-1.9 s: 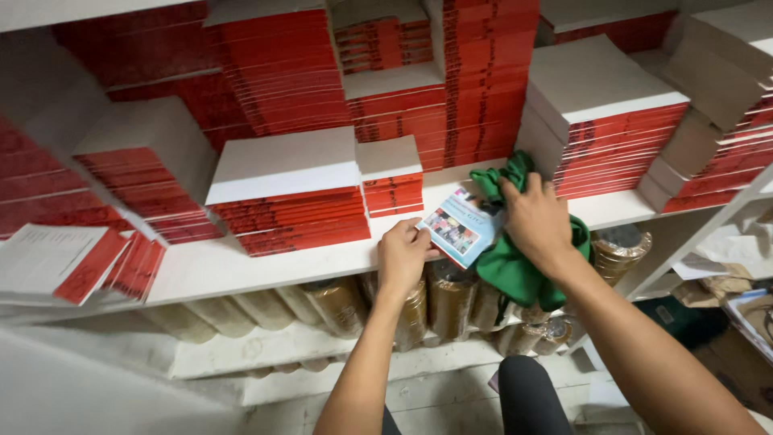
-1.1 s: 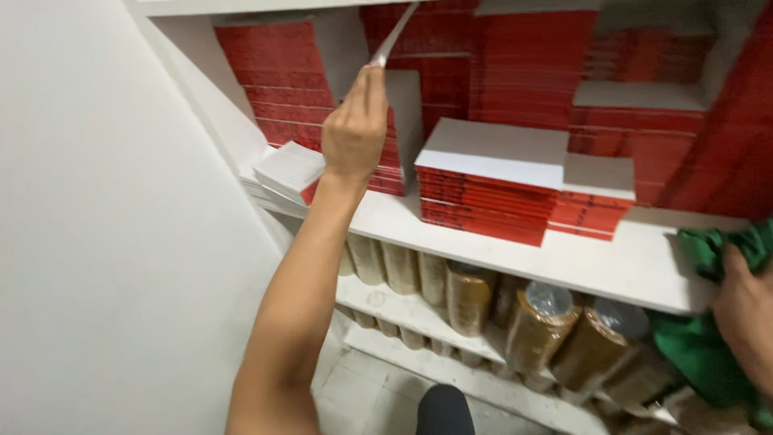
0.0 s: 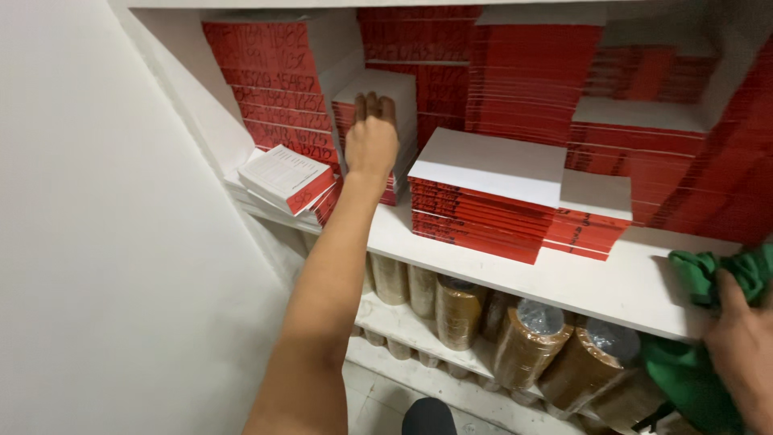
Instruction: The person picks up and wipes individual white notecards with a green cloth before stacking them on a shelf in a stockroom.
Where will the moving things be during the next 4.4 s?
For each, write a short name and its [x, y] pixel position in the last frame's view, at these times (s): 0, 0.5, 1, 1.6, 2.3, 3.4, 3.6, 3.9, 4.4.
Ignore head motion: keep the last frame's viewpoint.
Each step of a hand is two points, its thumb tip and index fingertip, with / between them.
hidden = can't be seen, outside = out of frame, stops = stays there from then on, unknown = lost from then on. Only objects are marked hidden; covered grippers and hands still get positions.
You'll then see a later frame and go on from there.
green cloth: [707, 338] [769, 391] outside outside outside [705, 378] [705, 366] [705, 368] [675, 388]
white notecard with blue photo front: hidden hidden outside outside outside [643, 314] [652, 313] [675, 308] [715, 316]
left hand: [381, 119]/[382, 102] [470, 139]/[467, 133] outside outside outside [594, 269]/[598, 264] [622, 291]/[612, 264] [633, 335]/[612, 243] [630, 354]/[617, 249]
right hand: [716, 317]/[726, 267] outside outside outside outside [689, 331]/[696, 265] [684, 312]/[688, 261] [655, 308]/[650, 283] [617, 336]/[615, 299]

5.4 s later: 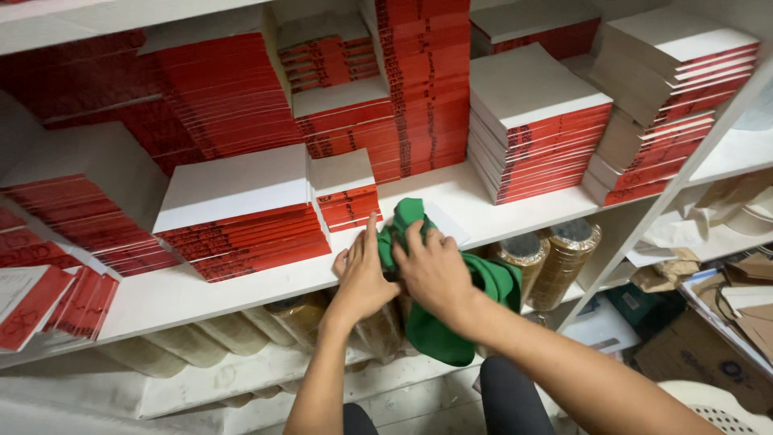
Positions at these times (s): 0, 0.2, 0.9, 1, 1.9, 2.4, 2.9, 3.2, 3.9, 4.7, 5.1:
green cloth: [444, 290] [467, 255] [462, 253] [453, 274] [476, 266] [466, 255] [463, 250] [455, 247] [443, 245] [459, 243] [635, 368]
white notecard with blue photo front: [431, 237] [416, 242] [419, 233] [420, 252] [413, 239] [406, 239] [135, 208] outside [62, 154] [22, 157] [22, 157]
left hand: [404, 288]/[371, 216] [418, 297]/[380, 216] [391, 235]/[395, 236] [392, 238]/[398, 236] [390, 242]/[395, 241] [383, 254]/[387, 249] [117, 267]/[112, 277] outside [87, 175]/[65, 164] [96, 186]/[104, 187] [530, 321]/[540, 318]
right hand: [410, 261]/[398, 241] [446, 219]/[434, 206] [437, 231]/[423, 192] [429, 253]/[409, 220] [436, 228]/[434, 222] [448, 211]/[437, 202] [442, 219]/[438, 207] [443, 211]/[441, 210] [436, 218]/[428, 201] [463, 239]/[454, 196] [648, 378]/[672, 331]

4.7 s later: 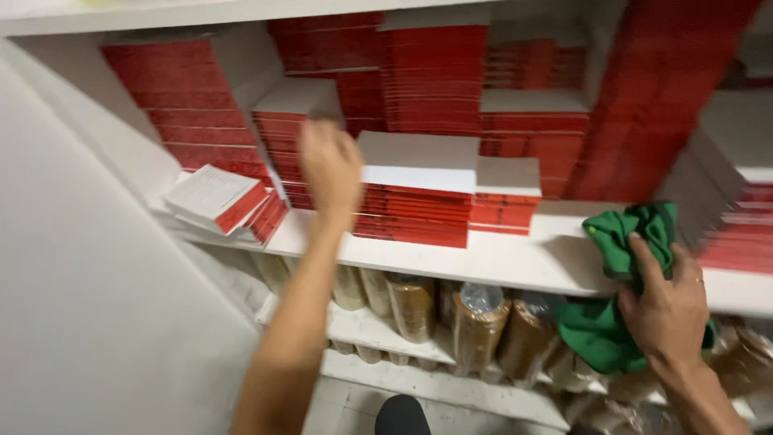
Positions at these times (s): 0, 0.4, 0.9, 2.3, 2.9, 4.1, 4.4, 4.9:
green cloth: [622, 290] outside outside outside [608, 316] [585, 324] [599, 325] [582, 339]
white notecard with blue photo front: hidden outside outside outside [557, 277] [574, 270] [571, 271] [583, 272]
left hand: [336, 135]/[338, 137] [696, 409]/[715, 412] outside [739, 433]/[752, 425] [536, 269]/[529, 241] [554, 317]/[530, 250] [550, 313]/[527, 253] [544, 313]/[526, 258]
right hand: [627, 288]/[637, 239] outside outside outside [584, 271]/[584, 231] [552, 291]/[546, 260] [563, 279]/[549, 254] [555, 291]/[541, 268]

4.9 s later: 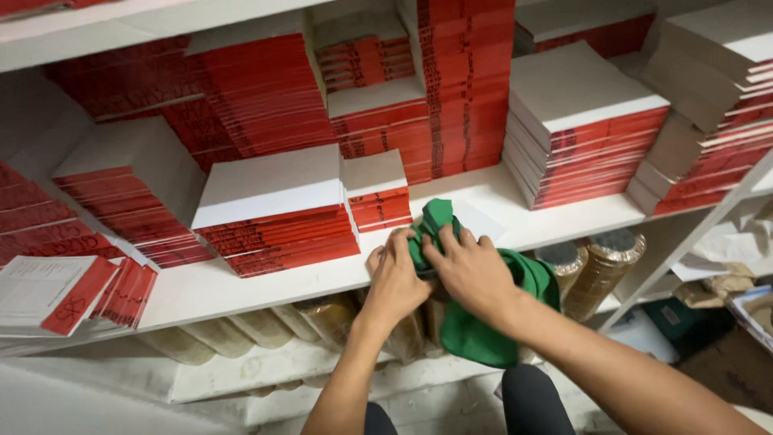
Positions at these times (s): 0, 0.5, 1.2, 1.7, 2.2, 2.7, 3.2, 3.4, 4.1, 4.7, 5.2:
green cloth: [477, 292] [533, 254] [482, 286] [473, 278] [477, 281] [507, 252] [492, 247] [497, 249] [499, 245] [502, 254] [673, 398]
white notecard with blue photo front: [459, 236] [464, 231] [466, 234] [460, 235] [462, 241] [398, 219] [68, 88] [95, 138] [91, 140] [96, 146] [96, 146]
left hand: [443, 281]/[414, 236] [432, 267]/[447, 254] [418, 239]/[418, 233] [420, 242]/[420, 238] [421, 242]/[422, 242] [363, 243]/[359, 236] [65, 131]/[36, 109] [103, 158]/[88, 125] [122, 156]/[96, 161] [153, 177]/[125, 162] [598, 346]/[608, 344]
right hand: [445, 258]/[428, 241] [511, 217]/[504, 182] [461, 256]/[439, 234] [446, 246]/[437, 243] [450, 245]/[438, 233] [494, 215]/[480, 195] [487, 215]/[477, 194] [491, 215]/[481, 188] [494, 217]/[485, 190] [487, 234]/[479, 192] [692, 402]/[713, 354]

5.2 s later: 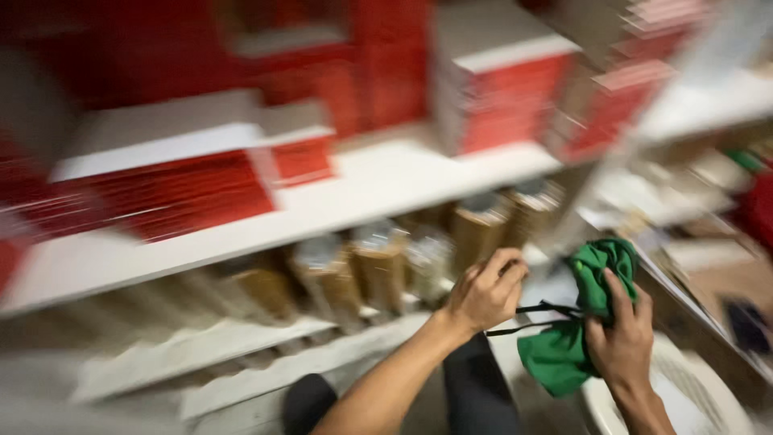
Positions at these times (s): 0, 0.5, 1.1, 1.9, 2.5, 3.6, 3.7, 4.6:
green cloth: [580, 317] outside outside [613, 313] [421, 225] [435, 206] [428, 227] [545, 115]
white notecard with blue photo front: [679, 408] [679, 408] [657, 404] [619, 277] [371, 209] [355, 188] [358, 189] [370, 183]
left hand: [514, 273]/[523, 270] [603, 405]/[608, 397] [615, 406]/[603, 401] [562, 274]/[559, 262] [347, 198]/[339, 193] [381, 243]/[328, 174] [380, 242]/[330, 174] [352, 215]/[360, 212]
right hand: [595, 318]/[609, 273] outside/[751, 433] outside [620, 308]/[662, 273] [397, 201]/[379, 165] [401, 174]/[399, 168] [387, 202]/[381, 193] [568, 88]/[601, 25]

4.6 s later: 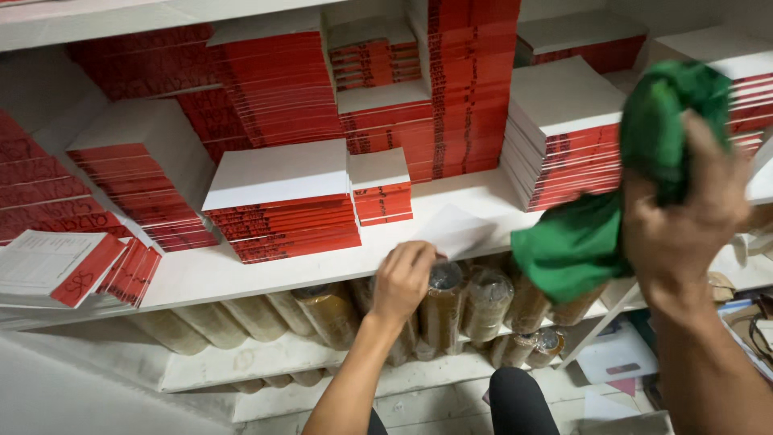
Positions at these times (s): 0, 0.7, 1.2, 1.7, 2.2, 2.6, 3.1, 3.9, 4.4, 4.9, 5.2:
green cloth: [622, 187] [481, 266] [498, 251] [492, 252] [497, 251] [498, 252] [485, 247] [487, 244] [488, 243] [493, 243] [642, 365]
white notecard with blue photo front: [452, 232] [444, 238] [446, 233] [443, 236] [445, 232] [315, 204] [93, 91] [103, 117] [95, 115] [100, 109] hidden
left hand: [424, 253]/[432, 251] [425, 245]/[418, 239] [427, 244]/[420, 240] [429, 242]/[420, 238] [437, 241]/[420, 236] [305, 237]/[291, 228] [72, 140]/[67, 113] [130, 139]/[113, 126] [123, 137]/[112, 132] [351, 201]/[356, 205] [602, 332]/[608, 326]
right hand: [647, 165]/[683, 118] [456, 239]/[449, 216] [478, 221]/[477, 209] [472, 218]/[466, 212] [479, 221]/[480, 202] [480, 221]/[486, 199] [482, 224]/[481, 191] [482, 220]/[480, 191] [484, 222]/[482, 191] [506, 234]/[502, 192] [654, 378]/[674, 333]

